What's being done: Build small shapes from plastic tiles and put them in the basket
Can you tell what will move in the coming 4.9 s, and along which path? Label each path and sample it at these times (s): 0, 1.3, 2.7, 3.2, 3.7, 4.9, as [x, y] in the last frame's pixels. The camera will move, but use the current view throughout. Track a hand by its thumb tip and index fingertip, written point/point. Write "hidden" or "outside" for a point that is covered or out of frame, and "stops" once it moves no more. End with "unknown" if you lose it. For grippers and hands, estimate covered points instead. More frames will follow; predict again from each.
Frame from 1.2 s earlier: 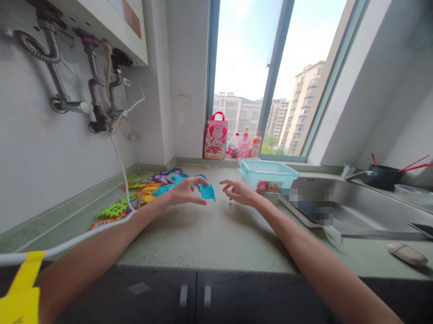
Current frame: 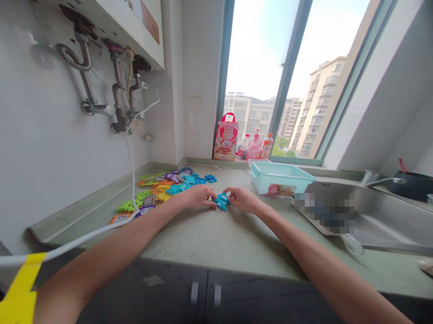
teal square tile piece: hidden [213, 187] [225, 187] [230, 189] [236, 196] [234, 195]
left hand: [217, 206]/[218, 202] [205, 179]/[210, 175] [215, 188]/[217, 188] [209, 188]/[217, 185] [210, 201]/[213, 195] [223, 213]/[224, 202]
right hand: [230, 199]/[222, 195] [229, 192]/[227, 177] [226, 194]/[224, 183] [235, 188]/[230, 186] [238, 198]/[238, 199] [236, 193]/[230, 184]

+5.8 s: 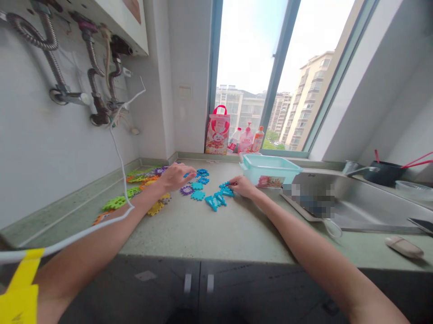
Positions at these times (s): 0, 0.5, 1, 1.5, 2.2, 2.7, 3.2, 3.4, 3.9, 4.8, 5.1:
teal gear tile: [198, 195] [198, 195] [198, 195] [198, 195] [199, 198] [211, 181] [219, 191] [219, 191] [221, 192] [220, 194] hidden
teal gear tile: hidden hidden hidden hidden hidden hidden [171, 183] [171, 183] [173, 183] [214, 178] [216, 185]
left hand: [197, 175]/[197, 175] [203, 181]/[201, 180] [196, 187]/[196, 184] [195, 190]/[195, 186] [197, 204]/[200, 196] [213, 188]/[211, 176] [184, 162]/[179, 158] [175, 165]/[171, 164] [172, 191]/[168, 184] [212, 177]/[212, 184] [214, 187]/[214, 186]
right hand: [227, 187]/[233, 191] [228, 187]/[229, 190] [228, 185]/[225, 182] [218, 184]/[214, 182] [218, 185]/[214, 182] [212, 180]/[212, 176] [217, 190]/[215, 188] [218, 192]/[215, 187] [219, 191]/[216, 187] [217, 176]/[216, 174] [219, 181]/[218, 182]

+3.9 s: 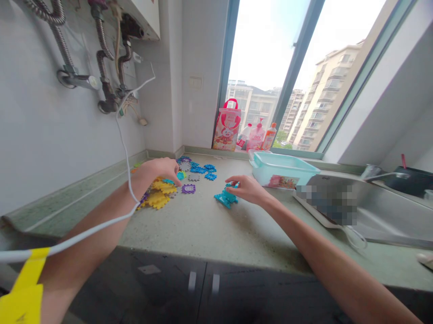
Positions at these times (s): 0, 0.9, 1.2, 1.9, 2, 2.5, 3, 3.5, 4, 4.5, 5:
teal gear tile: [180, 176] [224, 174] [226, 181] [229, 191] [229, 191] [229, 191] hidden hidden hidden hidden hidden
teal gear tile: [170, 181] [170, 181] [170, 181] [183, 174] [183, 174] [205, 177] [228, 183] [237, 198] [238, 211] [225, 218] [215, 210]
left hand: [179, 185]/[174, 178] [223, 172]/[222, 180] [224, 184]/[222, 183] [185, 176]/[181, 173] [183, 176]/[181, 174] [203, 169]/[205, 169] [217, 173]/[220, 172] [221, 206]/[218, 195] [222, 205]/[220, 194] [222, 205]/[221, 195] [218, 203]/[219, 195]
right hand: [227, 188]/[225, 184] [228, 172]/[226, 171] [229, 177]/[227, 179] [231, 180]/[229, 181] [232, 179]/[230, 180] [230, 177]/[226, 169] [231, 182]/[228, 178] [239, 198]/[234, 185] [243, 219]/[249, 210] [230, 209]/[238, 208] [220, 211]/[216, 201]

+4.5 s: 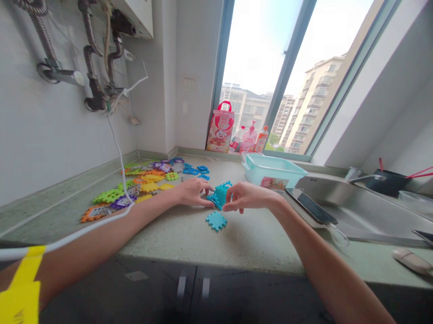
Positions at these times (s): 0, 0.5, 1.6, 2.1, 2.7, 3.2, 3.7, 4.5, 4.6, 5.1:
teal plastic tile assembly: [219, 197] hidden [218, 195] [218, 195] [218, 195] [218, 194] [209, 196] stops
teal square tile piece: [231, 194] [231, 194] [231, 194] [231, 194] [231, 194] [231, 194] [231, 194] [227, 178] [226, 178] [271, 158]
teal gear tile: [216, 221] [207, 212] [220, 191] hidden hidden hidden hidden hidden hidden hidden
left hand: [213, 207]/[213, 197] [210, 205]/[211, 197] [214, 197]/[213, 198] [212, 197]/[210, 193] [212, 197]/[210, 192] [212, 200]/[212, 191] [212, 201]/[205, 196] [213, 197]/[199, 194] stops
right hand: [221, 211]/[229, 210] [211, 213]/[208, 204] [222, 199]/[223, 192] [222, 202]/[224, 203] [224, 203]/[223, 204] [228, 199]/[222, 198] [229, 184]/[225, 171] [226, 185]/[228, 166] [225, 185]/[227, 166] [266, 160]/[279, 151]

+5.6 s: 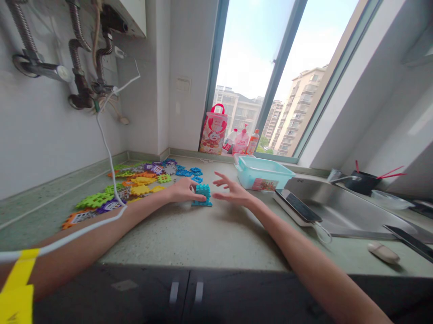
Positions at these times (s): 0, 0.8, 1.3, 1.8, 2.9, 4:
teal plastic tile assembly: [202, 195] [229, 166] [263, 161] hidden hidden hidden
left hand: [206, 200]/[193, 197] [203, 179]/[201, 175] [205, 186]/[202, 176] [204, 188]/[198, 191] [156, 164]/[158, 165] [178, 186]/[179, 184]
right hand: [215, 195]/[215, 171] [228, 176]/[240, 151] [257, 164]/[278, 152] [259, 161]/[268, 152] [222, 191]/[217, 185] [222, 193]/[218, 192]

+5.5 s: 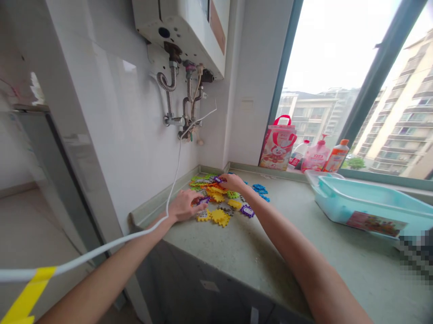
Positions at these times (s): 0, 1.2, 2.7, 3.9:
purple square tile: [202, 201] [204, 202] [202, 195] [275, 219]
purple square tile: [219, 180] [219, 184] [230, 178] [284, 212]
left hand: [207, 206]/[205, 200] [201, 204]/[203, 196] [199, 199]/[200, 195] [224, 179]/[228, 178]
right hand: [221, 184]/[219, 179] [220, 177]/[222, 175] [228, 183]/[226, 178] [280, 217]/[274, 208]

